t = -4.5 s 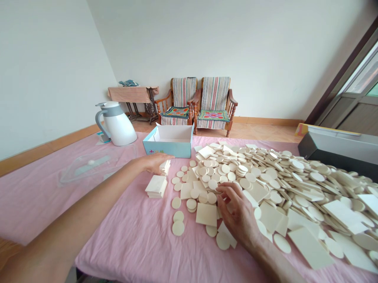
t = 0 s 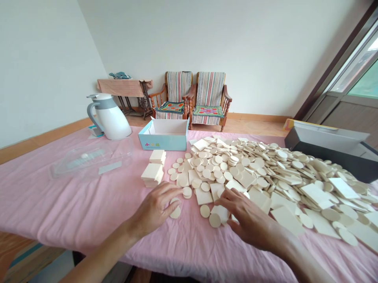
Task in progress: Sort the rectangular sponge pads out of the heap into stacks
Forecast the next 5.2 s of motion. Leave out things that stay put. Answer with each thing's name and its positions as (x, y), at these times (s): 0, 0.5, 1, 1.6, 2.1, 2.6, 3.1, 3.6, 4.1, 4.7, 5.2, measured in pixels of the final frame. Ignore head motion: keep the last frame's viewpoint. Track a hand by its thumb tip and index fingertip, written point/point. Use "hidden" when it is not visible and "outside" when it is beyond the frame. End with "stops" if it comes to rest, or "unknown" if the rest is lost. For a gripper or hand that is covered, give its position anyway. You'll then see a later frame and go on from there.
bunch of cream rectangular sponge pads: hidden (209, 198) (206, 180) (206, 178) (209, 181) (212, 182) (207, 183) (210, 192) (216, 186) (223, 179) (215, 187)
left hand: (178, 200)/(185, 193) (204, 202)/(210, 198) (202, 174)/(203, 175) (203, 170)/(203, 169) (206, 174)/(206, 174) (206, 175)/(208, 177) (208, 179)/(208, 175) (210, 187)/(211, 176) (208, 182)/(206, 170) (215, 228)/(219, 217) (212, 193)/(211, 185)
right hand: (237, 216)/(218, 210) (231, 220)/(211, 211) (216, 186)/(218, 179) (242, 179)/(244, 171) (252, 179)/(256, 177) (210, 185)/(216, 174) (216, 185)/(218, 169) (215, 202)/(206, 179) (217, 194)/(213, 176) (220, 185)/(223, 168) (215, 196)/(213, 176)

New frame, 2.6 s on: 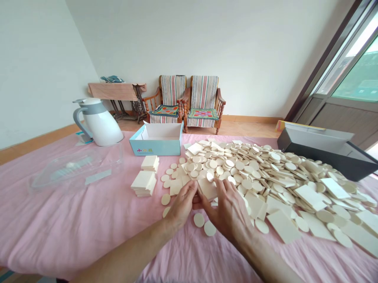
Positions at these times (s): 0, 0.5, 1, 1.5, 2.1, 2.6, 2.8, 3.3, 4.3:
bunch of cream rectangular sponge pads: (207, 189) (202, 190) (205, 200) (211, 193) (218, 186) (210, 195) (204, 203) (200, 217) (133, 223)
left hand: (200, 182)/(202, 183) (203, 186)/(203, 182) (205, 194)/(206, 182) (202, 190)/(201, 176) (211, 239)/(215, 226) (207, 201)/(205, 193) (207, 206)/(206, 199) (169, 214)/(172, 208) (115, 235)/(124, 212)
right hand: (205, 193)/(211, 180) (211, 193)/(212, 175) (210, 210)/(200, 187) (212, 202)/(207, 182) (215, 192)/(218, 174) (210, 204)/(207, 183) (208, 214)/(200, 192) (202, 229)/(197, 204) (123, 239)/(143, 212)

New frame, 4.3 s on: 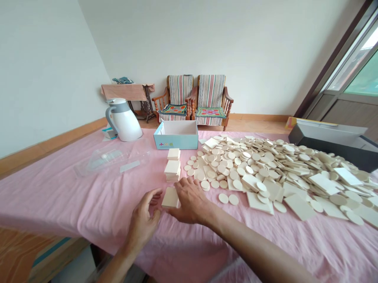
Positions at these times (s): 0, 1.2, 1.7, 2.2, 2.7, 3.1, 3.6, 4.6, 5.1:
few cream rectangular sponge pads: (200, 175) (200, 173) (206, 174) (201, 177) (197, 177) (197, 175) (200, 163) (172, 191) (172, 191)
left hand: (157, 207)/(162, 190) (170, 205)/(168, 190) (170, 205)/(167, 190) (169, 205)/(167, 190) (169, 205)/(167, 191) (169, 205)/(167, 190) (170, 205)/(167, 190) (159, 205)/(161, 191) (157, 204)/(158, 189)
right hand: (167, 208)/(177, 191) (200, 179)/(199, 168) (205, 181)/(204, 169) (200, 183)/(200, 172) (199, 184)/(197, 172) (197, 184)/(197, 172) (195, 171)/(199, 160) (187, 203)/(185, 204) (207, 178)/(204, 167)

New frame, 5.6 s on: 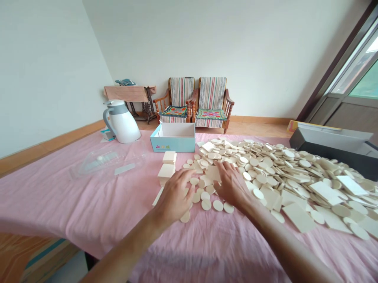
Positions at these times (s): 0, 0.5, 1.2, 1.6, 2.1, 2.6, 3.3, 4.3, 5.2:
few cream rectangular sponge pads: (214, 173) (231, 166) (216, 175) (208, 182) (184, 190) (162, 196) stops
left hand: (190, 185)/(199, 171) (206, 162)/(203, 160) (216, 176)/(210, 174) (210, 182)/(207, 181) (137, 187)/(145, 179) (147, 199)/(152, 190) (231, 225)/(228, 193) unknown
right hand: (218, 179)/(214, 164) (229, 171)/(234, 159) (211, 180)/(220, 164) (208, 193)/(208, 168) (183, 203)/(186, 187) (154, 210)/(166, 191) (248, 198)/(244, 176) (273, 185)/(262, 170) (265, 183)/(258, 166)

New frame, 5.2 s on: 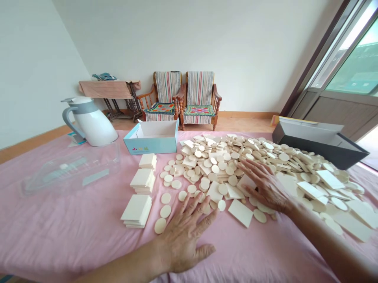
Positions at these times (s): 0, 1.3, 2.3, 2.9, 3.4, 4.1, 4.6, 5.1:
cream rectangular sponge pads: (240, 212) (240, 207) (199, 226) (132, 201) stops
left hand: (215, 252)/(219, 211) (212, 238)/(215, 206) (198, 244)/(199, 214) (131, 211)/(119, 198) (121, 218)/(117, 198) (131, 248)/(131, 222) (160, 231)/(176, 216) (169, 217)/(178, 218)
right hand: (245, 185)/(238, 166) (235, 213)/(242, 208) (203, 239)/(185, 200) (204, 214)/(197, 194) (176, 218)/(166, 204) (178, 198)/(168, 191) (180, 191)/(177, 186) (181, 173)/(178, 176)

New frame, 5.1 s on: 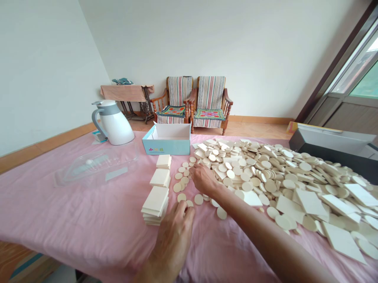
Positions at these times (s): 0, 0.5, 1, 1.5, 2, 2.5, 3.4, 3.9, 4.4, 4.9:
small cream rectangular sponge pad: hidden (190, 182) (192, 172) (192, 172) (192, 172) (192, 173) (190, 176) (194, 177) (192, 176) (189, 173)
small cream rectangular sponge pad: hidden (204, 164) (202, 163) (200, 162) (196, 159) hidden hidden (193, 176) (192, 175) (189, 171)
left hand: (186, 217)/(194, 219) (191, 204)/(199, 200) (193, 207)/(198, 197) (193, 207)/(197, 195) (194, 207)/(197, 195) (194, 206)/(197, 194) (198, 206)/(203, 194) (197, 209)/(205, 194) (196, 209)/(202, 194) (197, 207)/(202, 195)
right hand: (196, 174)/(192, 177) (196, 182)/(190, 182) (204, 159)/(201, 161) (198, 168)/(200, 162) (195, 164)/(199, 155) (185, 173)/(190, 166) (186, 175)/(192, 167) (194, 174)/(193, 170) (200, 183)/(187, 172) (189, 182)/(189, 168)

